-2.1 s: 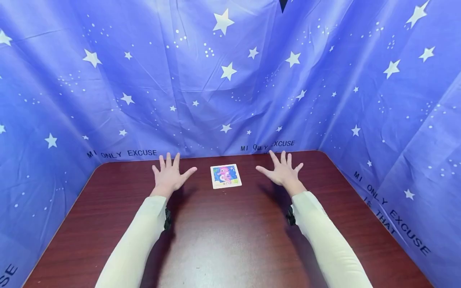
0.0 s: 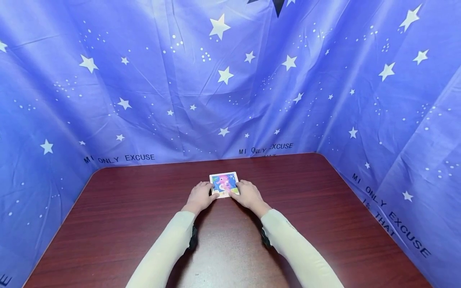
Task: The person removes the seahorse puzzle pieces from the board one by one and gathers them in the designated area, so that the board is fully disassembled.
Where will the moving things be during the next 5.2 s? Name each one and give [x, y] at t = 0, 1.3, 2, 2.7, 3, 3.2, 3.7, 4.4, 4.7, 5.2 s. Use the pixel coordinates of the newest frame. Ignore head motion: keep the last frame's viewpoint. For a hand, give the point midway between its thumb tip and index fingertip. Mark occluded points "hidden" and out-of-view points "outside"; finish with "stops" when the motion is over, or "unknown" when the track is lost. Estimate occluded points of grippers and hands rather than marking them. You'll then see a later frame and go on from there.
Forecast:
seahorse puzzle board: [225, 185] [230, 203] stops
blue puzzle piece: [231, 178] [237, 194] stops
pink puzzle piece: [223, 178] [228, 195] stops
left hand: [219, 192] [222, 212] stops
right hand: [236, 189] [243, 209] [243, 207] [243, 196] stops

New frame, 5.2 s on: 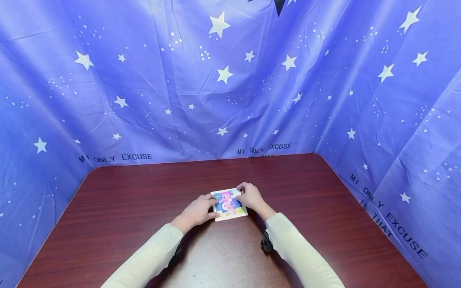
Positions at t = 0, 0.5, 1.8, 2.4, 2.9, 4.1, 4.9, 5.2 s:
blue puzzle piece: [236, 194] [236, 193] [235, 192] [235, 192] [238, 190] [248, 190] [258, 187] [261, 186]
right hand: [240, 195] [239, 194] [239, 192] [241, 191] [244, 189] [254, 188] [264, 185] [268, 184]

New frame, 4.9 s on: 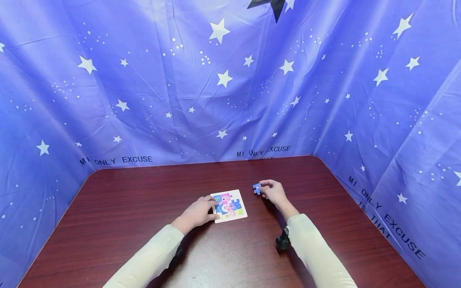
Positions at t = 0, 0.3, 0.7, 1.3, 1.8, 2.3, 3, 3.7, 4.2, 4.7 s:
blue puzzle piece: [257, 189] [261, 188] [266, 187] [274, 187] [279, 187] [284, 187] stops
right hand: [264, 187] [268, 186] [272, 185] [280, 185] [285, 186] [291, 185] [295, 186] [295, 187] [294, 188] [292, 191]

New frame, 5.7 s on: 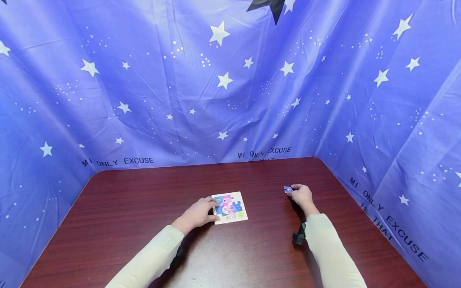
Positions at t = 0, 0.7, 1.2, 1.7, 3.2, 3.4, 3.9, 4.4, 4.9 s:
right hand: [294, 191] [294, 190] [290, 187] [279, 187] [254, 192] [251, 192] [245, 195] [240, 198] [237, 200]

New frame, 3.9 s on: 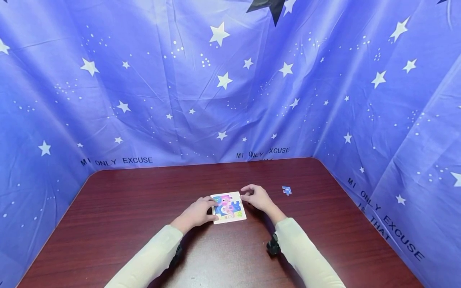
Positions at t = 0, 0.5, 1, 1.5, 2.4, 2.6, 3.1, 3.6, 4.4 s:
right hand: [244, 195] [239, 198] [236, 200] stops

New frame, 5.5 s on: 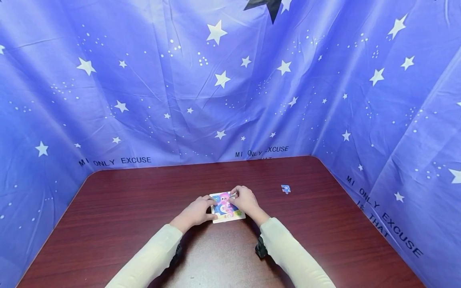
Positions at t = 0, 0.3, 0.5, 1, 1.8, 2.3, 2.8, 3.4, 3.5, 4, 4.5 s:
pink puzzle piece: [225, 197] [226, 196] [226, 196] [227, 195] [233, 194] [236, 193] [241, 192] [250, 191] [251, 191] [258, 190] [265, 190]
right hand: [233, 198] [234, 198] [234, 198] [235, 198] [240, 197] [244, 196] [250, 195] [258, 194] [260, 194] [267, 193] [274, 193]

